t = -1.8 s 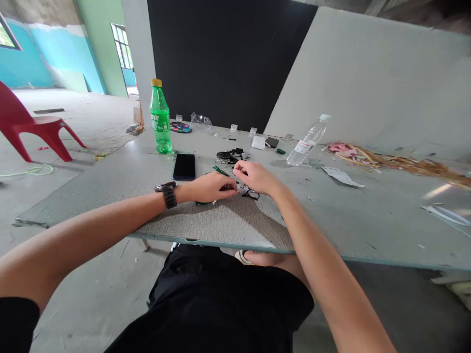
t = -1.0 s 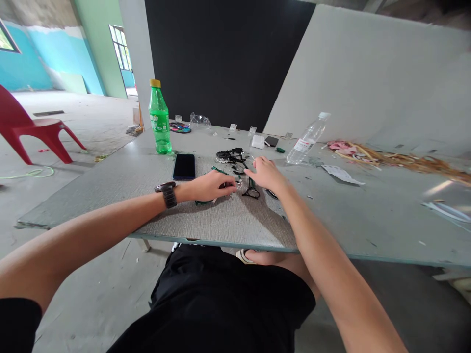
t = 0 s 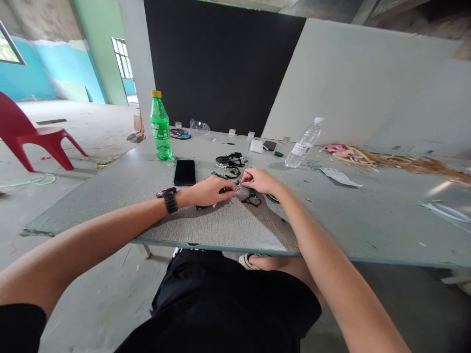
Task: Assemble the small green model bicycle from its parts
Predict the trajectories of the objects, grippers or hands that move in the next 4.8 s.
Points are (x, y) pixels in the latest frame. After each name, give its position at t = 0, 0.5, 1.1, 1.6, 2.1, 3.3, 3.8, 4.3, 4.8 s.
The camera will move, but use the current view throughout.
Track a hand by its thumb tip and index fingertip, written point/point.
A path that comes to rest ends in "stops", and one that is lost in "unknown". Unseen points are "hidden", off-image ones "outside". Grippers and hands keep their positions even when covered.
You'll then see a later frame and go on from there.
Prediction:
green model bicycle: (219, 191) (217, 193) (214, 198) (214, 197) (214, 197) (213, 195) (212, 196) (210, 199) (208, 196)
small red screwdriver: (248, 177) (252, 166) (248, 171) (254, 163) (245, 169) (255, 162) (250, 166) stops
left hand: (235, 194)/(234, 198) (236, 191)/(232, 196) (233, 181)/(230, 187) (230, 177)/(230, 181) (228, 171)/(228, 178) (223, 168)/(225, 177) (225, 171)/(225, 176) (229, 184)/(234, 184) (226, 175)/(228, 179)
right hand: (243, 185)/(245, 184) (242, 170)/(255, 170) (240, 178)/(249, 175) (240, 164)/(254, 167) (231, 175)/(247, 171) (238, 165)/(253, 165) (234, 168)/(251, 166) (235, 167)/(251, 166) (244, 169)/(250, 169)

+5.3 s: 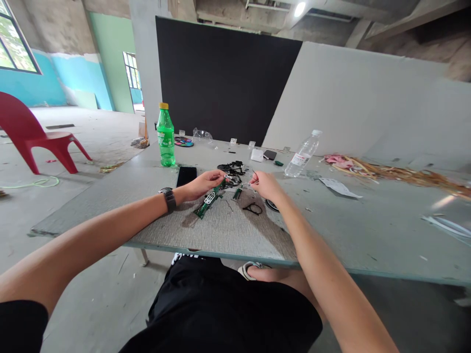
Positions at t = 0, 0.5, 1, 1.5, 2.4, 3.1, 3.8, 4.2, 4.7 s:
green model bicycle: (210, 199) (225, 203) (235, 205) (236, 206) (234, 193) stops
small red screwdriver: (255, 177) (257, 169) (244, 175) (245, 176) (255, 171) (264, 182) (268, 190) (266, 190) (265, 185)
right hand: (254, 186)/(256, 183) (244, 172)/(258, 174) (228, 178)/(246, 178) (228, 178)/(249, 179) (238, 173)/(255, 174) (256, 185)/(256, 188) (262, 200)/(265, 198) (260, 200)/(263, 199) (257, 191)/(259, 192)

